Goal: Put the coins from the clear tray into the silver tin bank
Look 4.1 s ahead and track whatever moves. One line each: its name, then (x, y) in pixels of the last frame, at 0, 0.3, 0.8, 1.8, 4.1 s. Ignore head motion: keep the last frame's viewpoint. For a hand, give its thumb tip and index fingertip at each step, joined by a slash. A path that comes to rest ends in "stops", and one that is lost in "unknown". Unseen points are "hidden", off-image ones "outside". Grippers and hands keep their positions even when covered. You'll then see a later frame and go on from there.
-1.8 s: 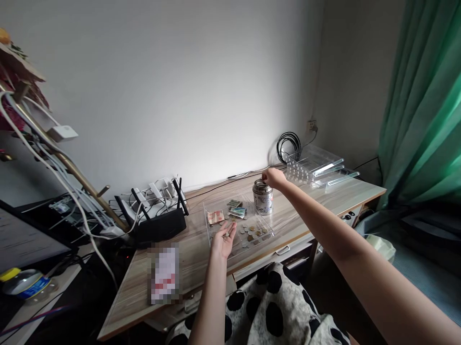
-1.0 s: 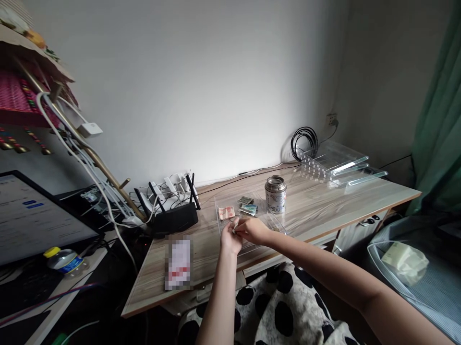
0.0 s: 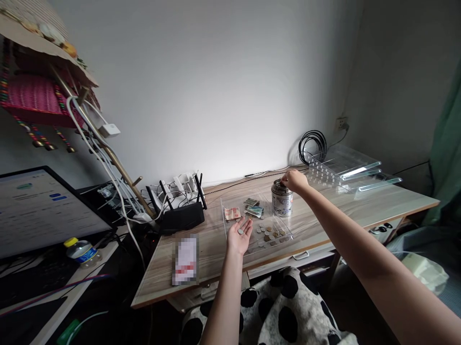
silver coin: (241, 231) (241, 232) (260, 192) hidden hidden
left hand: (239, 222)/(244, 218) (236, 221)/(244, 217) (236, 219)/(247, 217) (246, 230)/(249, 228) (220, 265)/(221, 261)
right hand: (282, 182)/(282, 183) (273, 186)/(271, 184) (262, 194)/(260, 193) (272, 239)/(268, 233) unknown

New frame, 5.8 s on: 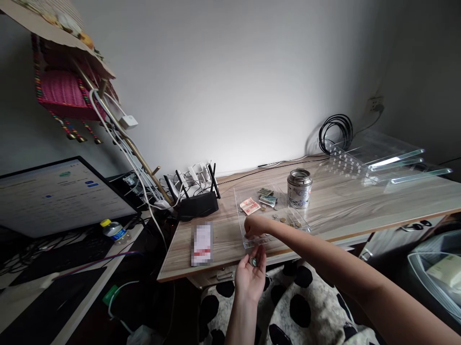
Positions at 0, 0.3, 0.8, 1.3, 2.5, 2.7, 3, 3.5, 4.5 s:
handful of coins: (254, 262) (257, 261) (257, 264) (259, 265) (260, 255) (259, 255) (258, 254) (261, 258) (266, 264)
left hand: (250, 254)/(256, 247) (255, 251)/(255, 248) (257, 254)/(259, 250) (260, 256)/(261, 251) (257, 244)/(259, 240) (251, 245)/(252, 249) (256, 244)/(259, 238) (262, 245)/(261, 248) (265, 251)/(266, 249)

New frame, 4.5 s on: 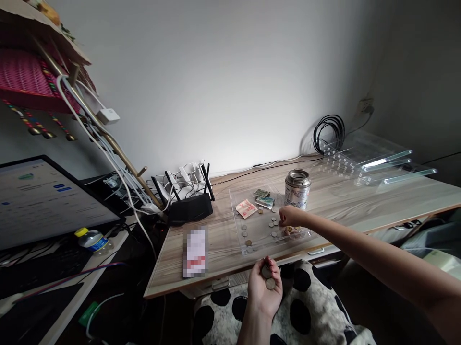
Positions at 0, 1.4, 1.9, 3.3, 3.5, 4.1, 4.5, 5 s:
handful of coins: (268, 276) (277, 270) hidden (273, 276) (273, 276) (276, 273) (256, 230) (255, 199)
left hand: (267, 260)/(267, 259) (274, 256)/(276, 255) (274, 259)/(275, 261) (272, 261)/(273, 261) (273, 261)/(274, 259) (277, 261)/(280, 261) (256, 220)/(259, 217) (254, 193)/(257, 191)
right hand: (283, 224)/(284, 223) (279, 256)/(276, 249) (289, 234)/(286, 232) (275, 220)/(273, 218) (275, 220)/(276, 218) (296, 181)/(292, 182) (299, 176)/(300, 176) (262, 194)/(259, 194)

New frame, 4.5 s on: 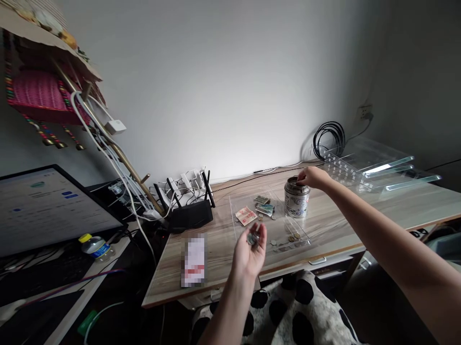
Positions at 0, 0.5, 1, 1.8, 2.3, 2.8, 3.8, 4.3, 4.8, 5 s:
handful of coins: (253, 239) (254, 206) (254, 209) (248, 208) (254, 209) (252, 210) (252, 207) (251, 211) stops
left hand: (253, 228)/(256, 225) (252, 200)/(255, 199) (254, 205)/(255, 201) (249, 203)/(251, 201) (257, 201)/(258, 206) (256, 202)/(257, 206) (255, 199)/(255, 207) (253, 200)/(252, 208) unknown
right hand: (297, 184)/(299, 183) (260, 202)/(258, 202) (279, 178)/(277, 180) (291, 178)/(289, 177) (257, 204)/(261, 208) (298, 180)/(298, 180) (286, 181)/(285, 181) (278, 225)/(268, 219) (264, 214)/(255, 211) (254, 206)/(252, 206)

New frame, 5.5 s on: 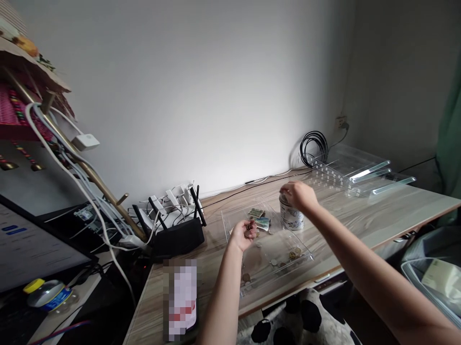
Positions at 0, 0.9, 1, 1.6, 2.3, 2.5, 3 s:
right hand: (281, 193)/(279, 194) (253, 220)/(251, 219) (252, 221)/(250, 220) (264, 204)/(264, 204) (261, 213)/(262, 214) (256, 220)/(256, 221) (283, 193)/(282, 191)

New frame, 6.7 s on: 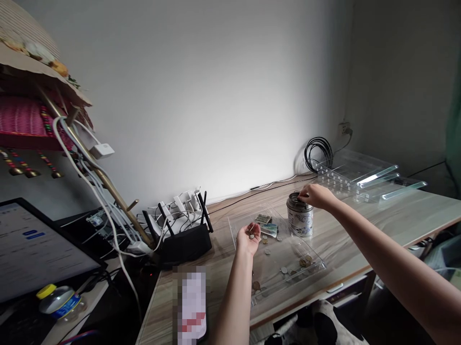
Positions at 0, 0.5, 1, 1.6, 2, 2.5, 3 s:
silver coin: hidden hidden (252, 233) (259, 224) (303, 194) hidden hidden
left hand: (249, 226)/(251, 224) (252, 221)/(261, 219) (253, 226)/(254, 223) (253, 217)/(266, 217) (257, 216)/(270, 217) (294, 263)/(297, 259) (317, 278)/(316, 265)
right hand: (299, 197)/(300, 198) (258, 240)/(259, 242) (302, 195)/(302, 197) (267, 225)/(266, 227) (307, 194)/(306, 198) (321, 216)/(314, 216) (312, 235)/(313, 244)

